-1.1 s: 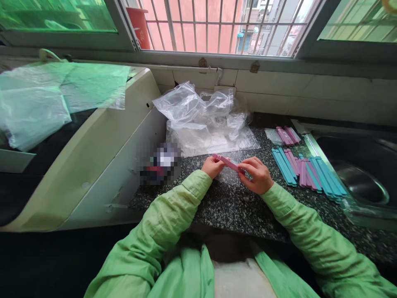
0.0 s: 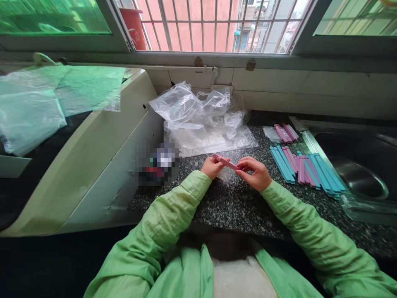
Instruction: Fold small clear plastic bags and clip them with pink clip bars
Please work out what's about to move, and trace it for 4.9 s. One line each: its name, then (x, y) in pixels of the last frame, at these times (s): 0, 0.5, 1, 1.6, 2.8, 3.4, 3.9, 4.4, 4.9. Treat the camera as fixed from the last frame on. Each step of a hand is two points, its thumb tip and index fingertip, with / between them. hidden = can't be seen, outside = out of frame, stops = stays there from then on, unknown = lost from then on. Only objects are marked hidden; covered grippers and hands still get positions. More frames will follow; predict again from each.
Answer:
left hand: (233, 159)/(222, 166) (226, 150)/(223, 163) (229, 163)/(226, 164) (230, 159)/(226, 164) (227, 156)/(224, 158) (230, 158)/(227, 161) stops

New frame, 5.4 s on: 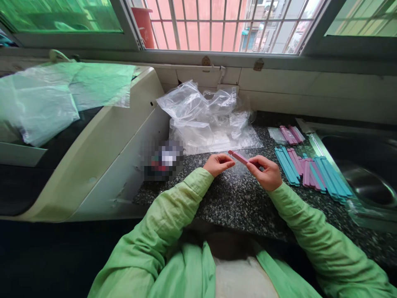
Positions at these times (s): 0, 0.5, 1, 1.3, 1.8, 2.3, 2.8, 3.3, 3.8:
left hand: (238, 163)/(233, 165) (240, 164)/(230, 166) (239, 166)/(234, 166) (240, 166)/(232, 169) (238, 166)/(233, 163) (239, 164)/(231, 164) (233, 155)/(226, 158) stops

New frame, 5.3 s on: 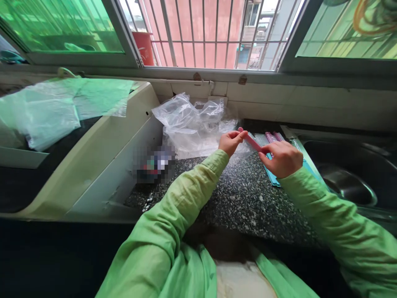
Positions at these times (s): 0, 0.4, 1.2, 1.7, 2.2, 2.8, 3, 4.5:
pink clip bar with folded clear bag: (252, 142) (270, 133) (276, 138) (274, 139) (271, 140) (268, 141) stops
clear plastic bag: hidden hidden hidden hidden hidden (211, 142) (211, 142) (232, 136)
left hand: (248, 130)/(245, 138) (268, 123)/(262, 131) (273, 129)/(267, 131) (272, 133)/(267, 132) (251, 130)/(249, 130) (209, 158)/(211, 159) (205, 154)/(207, 155) (230, 143)/(229, 142)
right hand: (260, 151)/(261, 152) (274, 144)/(277, 143) (276, 143)/(278, 143) (274, 145)/(277, 146) (253, 131)/(255, 132) (205, 131)/(207, 132) (196, 135)/(201, 136) (239, 139)/(242, 141)

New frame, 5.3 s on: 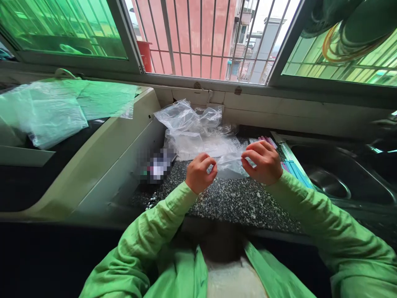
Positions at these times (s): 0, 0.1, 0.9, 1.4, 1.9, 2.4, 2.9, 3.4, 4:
clear plastic bag: (228, 164) (224, 167) (227, 184) (228, 181) (222, 181) (222, 178) (224, 182) (234, 182) (235, 183)
left hand: (214, 164)/(215, 166) (209, 169)/(211, 172) (194, 187)/(196, 180) (197, 170)/(196, 174) (192, 161)/(190, 161) (200, 198)/(201, 195) (204, 196)/(202, 193) (257, 165)/(254, 164) (254, 148)/(248, 149)
right hand: (242, 158)/(242, 159) (236, 168)/(235, 170) (244, 159)/(249, 163) (252, 159)/(256, 161) (261, 162)/(261, 163) (258, 180)/(260, 182) (267, 193)/(268, 197) (266, 198)/(269, 203) (279, 183)/(281, 188)

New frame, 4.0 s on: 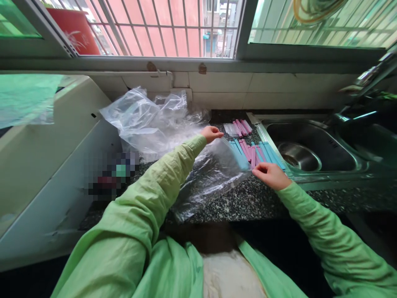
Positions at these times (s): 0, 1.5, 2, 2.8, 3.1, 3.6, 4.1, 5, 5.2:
clear plastic bag: (208, 178) (193, 176) (192, 177) (193, 176) (191, 175) (192, 177) (193, 175) stops
left hand: (225, 135)/(219, 137) (168, 179)/(168, 181) (162, 158)/(165, 156) (177, 160)/(175, 159) (174, 160)/(171, 160) (171, 158)/(168, 159) (171, 158)/(170, 160) (169, 156)/(170, 157) (167, 154)/(169, 157)
right hand: (252, 170)/(254, 175) (213, 192)/(218, 194) (225, 180)/(226, 180) (213, 162)/(214, 164) (212, 160)/(213, 162) (211, 158)/(214, 158) (212, 156)/(213, 156) (211, 154)/(211, 155) (211, 154)/(211, 154)

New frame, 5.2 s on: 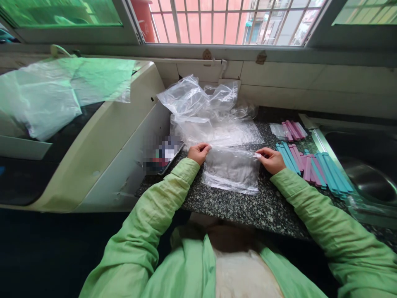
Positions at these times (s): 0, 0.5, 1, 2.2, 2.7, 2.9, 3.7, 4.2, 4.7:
left hand: (211, 146)/(211, 149) (211, 155)/(211, 150) (211, 150)/(212, 151) (207, 185)/(208, 176) (208, 179)/(206, 179) (208, 180)/(207, 178) (209, 182)/(206, 183) (207, 178)/(206, 180) (208, 160)/(207, 159)
right hand: (255, 154)/(254, 154) (255, 153)/(254, 154) (254, 155)/(253, 156) (258, 197)/(256, 187) (254, 192)/(252, 186) (252, 190)/(252, 187) (246, 201)/(247, 189) (254, 188)/(250, 187) (250, 169)/(251, 172)

